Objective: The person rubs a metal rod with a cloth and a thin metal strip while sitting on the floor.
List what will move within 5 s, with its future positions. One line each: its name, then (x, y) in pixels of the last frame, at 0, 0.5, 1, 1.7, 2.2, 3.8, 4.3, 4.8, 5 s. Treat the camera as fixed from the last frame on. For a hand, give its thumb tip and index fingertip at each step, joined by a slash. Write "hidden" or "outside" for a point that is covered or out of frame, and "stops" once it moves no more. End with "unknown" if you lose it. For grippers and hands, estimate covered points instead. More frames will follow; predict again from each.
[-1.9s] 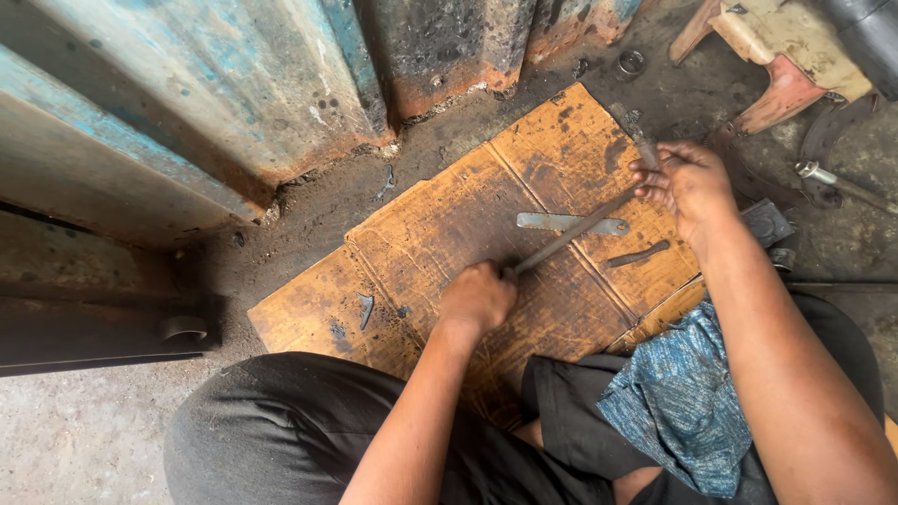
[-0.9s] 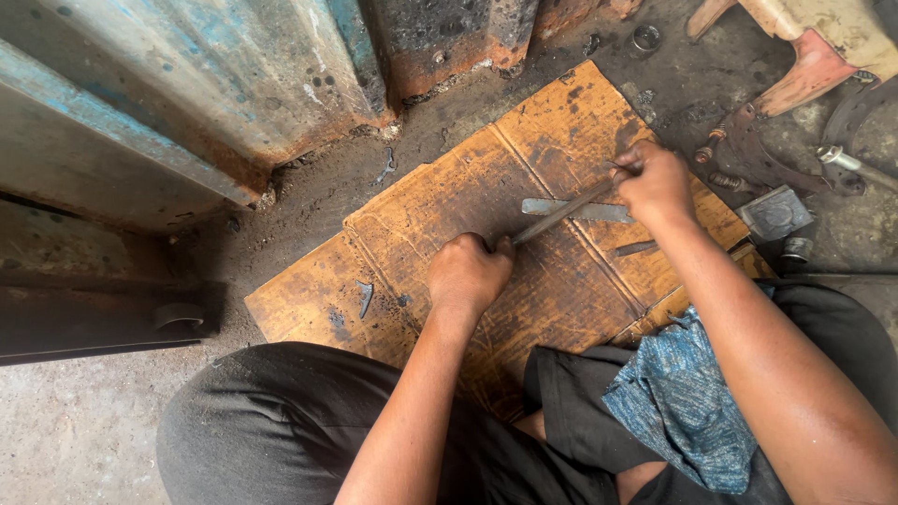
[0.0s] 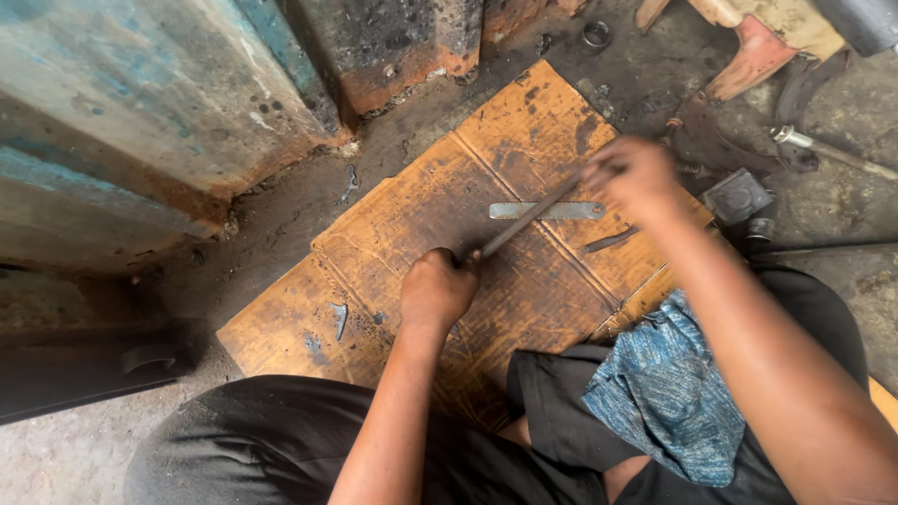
rusty brown metal rod: (533, 213) (528, 213) (529, 213) (771, 53) outside hidden hidden hidden hidden
small dark scrap of abrasive cloth: (600, 171) (545, 206) (563, 192) (496, 177) (490, 162) hidden hidden hidden (511, 118)
left hand: (476, 254)/(455, 274) (477, 254)/(456, 270) (481, 248)/(454, 270) (641, 144)/(615, 126) outside unknown
right hand: (589, 175)/(591, 169) (549, 203)/(548, 203) (553, 196)/(554, 196) (549, 153)/(508, 167) (486, 153)/(496, 152) (488, 129)/(497, 131) (500, 117)/(509, 119) (506, 112)/(513, 114) (510, 111)/(516, 113)

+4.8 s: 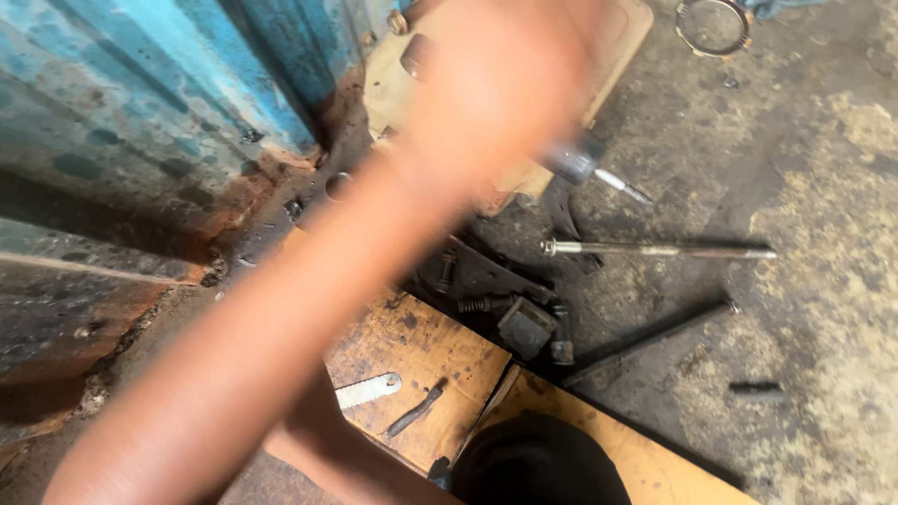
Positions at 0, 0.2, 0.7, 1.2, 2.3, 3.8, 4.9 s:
long steel axle bolt with shiny threaded tip: (659, 250) (659, 250) (699, 254) (417, 319) (353, 358) (328, 399) (304, 395)
small dark scrap of abrasive cloth: hidden (242, 359) (234, 369) hidden (385, 347) (370, 339) (342, 353)
left hand: (585, 123)/(584, 115) (602, 261)/(626, 240) (610, 288)/(605, 278) (340, 411)/(364, 422) (328, 394)/(336, 387) (305, 481)/(302, 468) (289, 474)/(300, 460)
right hand: (235, 355)/(246, 350) (237, 354)/(248, 349) (238, 369)/(244, 359) (402, 303)/(395, 294) (382, 341)/(383, 337) (364, 357)/(348, 358) (348, 364)/(344, 356)

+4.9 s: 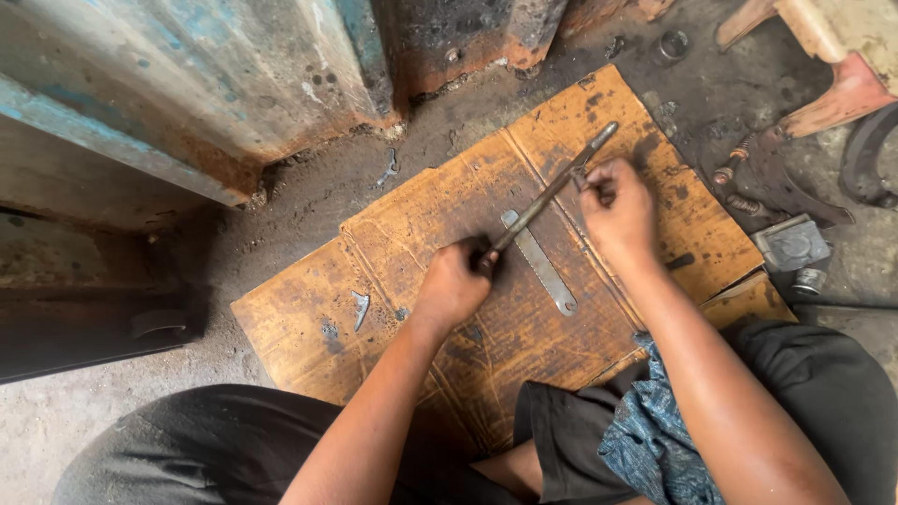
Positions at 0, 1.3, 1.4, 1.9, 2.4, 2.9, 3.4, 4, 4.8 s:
long steel axle bolt with shiny threaded tip: (547, 196) (532, 211) (541, 202) (540, 207) (542, 205) (543, 206) (543, 201) (544, 215) (540, 208)
small dark scrap of abrasive cloth: (584, 181) hidden hidden (584, 177) hidden hidden hidden (609, 173) hidden
left hand: (489, 258)/(493, 254) (457, 237)/(484, 254) (457, 237)/(484, 252) (461, 235)/(484, 257) (476, 242)/(485, 262) (473, 246)/(483, 263) (475, 257)/(482, 264) (485, 266)/(481, 246) (485, 253)/(480, 238)
right hand: (581, 195)/(585, 184) (541, 207)/(540, 202) (507, 239)/(509, 234) (565, 193)/(562, 189) (554, 203)/(559, 200) (567, 189)/(565, 188) (580, 186)/(574, 185) (598, 175)/(593, 170) (566, 202)/(565, 199)

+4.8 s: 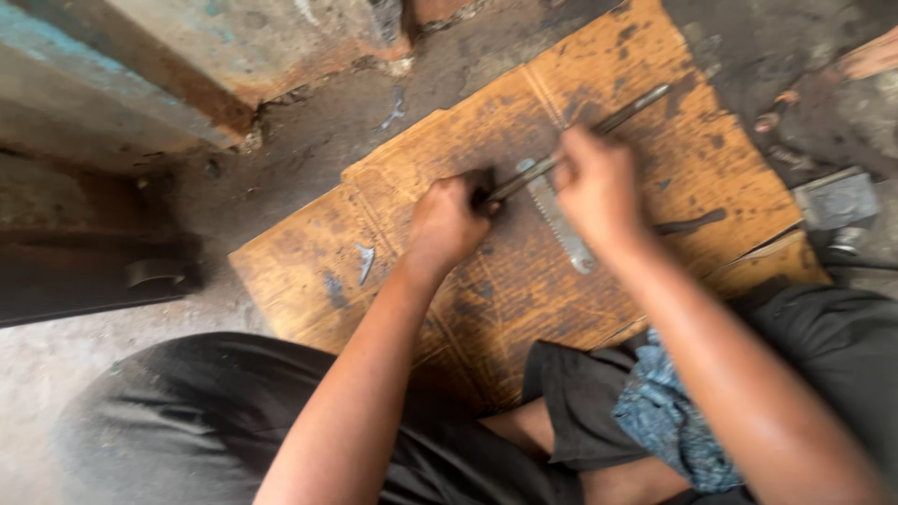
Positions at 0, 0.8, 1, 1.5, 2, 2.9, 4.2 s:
long steel axle bolt with shiny threaded tip: (558, 157) (574, 139) (560, 155) (568, 150) (566, 150) (564, 143) (573, 141)
small dark scrap of abrasive cloth: hidden hidden (571, 152) (591, 138) (587, 134) (570, 133) (585, 129)
right hand: (586, 150)/(586, 147) (616, 122)/(621, 119) (594, 142)/(596, 139) (586, 140)/(590, 133) (600, 152)/(591, 132) (606, 179)/(576, 146) (609, 177)/(605, 121)

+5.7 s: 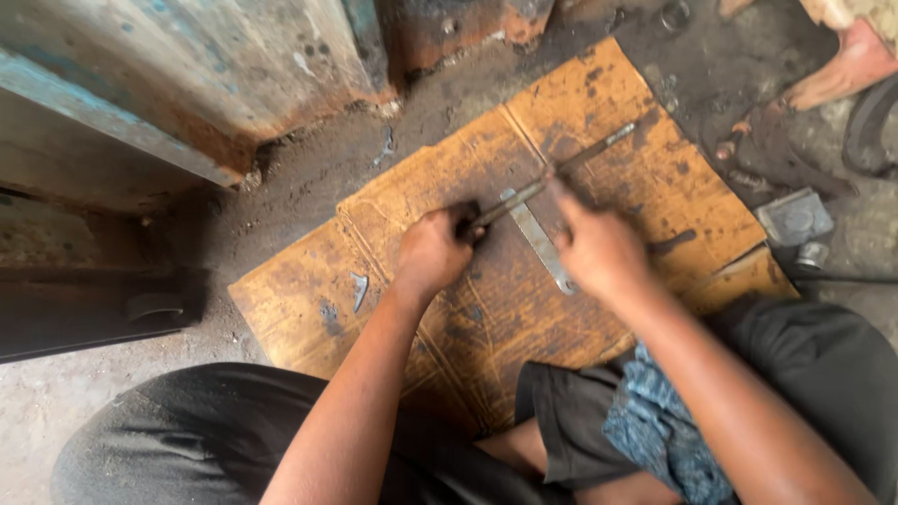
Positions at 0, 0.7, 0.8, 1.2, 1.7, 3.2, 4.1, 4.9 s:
small dark scrap of abrasive cloth: (549, 174) (547, 171) (547, 171) (546, 170) (592, 145) hidden (524, 192) (590, 149)
left hand: (480, 228)/(477, 215) (482, 230)/(473, 215) (481, 231)/(473, 218) (482, 228)/(474, 216) (462, 232)/(460, 218) (472, 227)/(446, 199) (466, 226)/(453, 213) (468, 222)/(449, 213)
right hand: (583, 219)/(573, 166) (584, 214)/(580, 169) (583, 217)/(577, 165) (573, 221)/(570, 165) (586, 204)/(586, 161) (580, 220)/(571, 186) (566, 232)/(556, 189) (589, 215)/(583, 175)

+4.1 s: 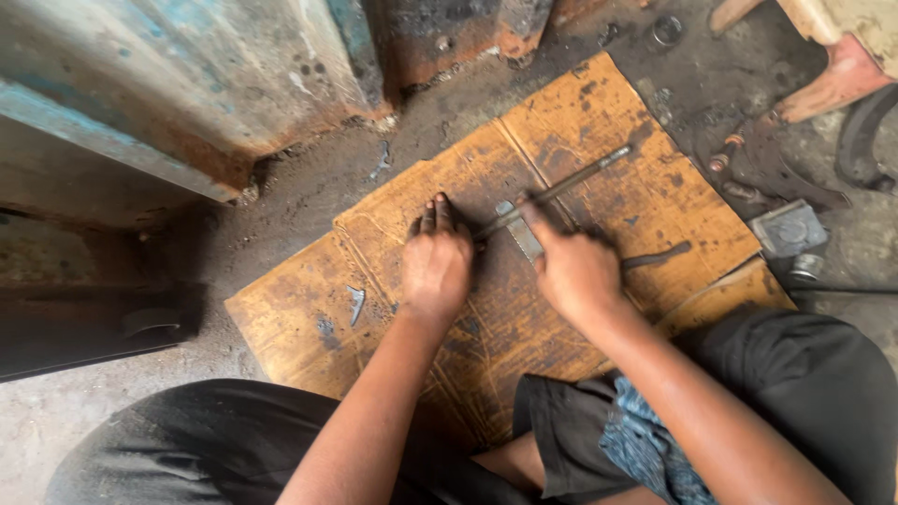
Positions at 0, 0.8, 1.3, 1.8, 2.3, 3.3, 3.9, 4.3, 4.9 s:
long steel axle bolt with shiny threaded tip: (547, 195) (549, 184) (550, 187) (547, 189) (547, 190) (544, 189) (545, 193) (546, 190) (536, 173)
small dark scrap of abrasive cloth: (523, 201) (589, 158) (568, 172) (547, 185) hidden hidden hidden (586, 178) (581, 168)
left hand: (465, 234)/(453, 221) (467, 230)/(449, 221) (473, 232)/(453, 221) (476, 230)/(453, 218) (474, 239)/(455, 221) (462, 235)/(456, 221) (456, 232)/(441, 194) (439, 241)/(442, 197) (442, 242)/(447, 225)
right hand: (565, 240)/(555, 197) (588, 223)/(582, 184) (580, 233)/(576, 185) (569, 236)/(565, 188) (576, 234)/(568, 193) (576, 191)/(570, 173) (567, 205)/(568, 194) (587, 190)/(594, 174) (576, 181)/(577, 165)

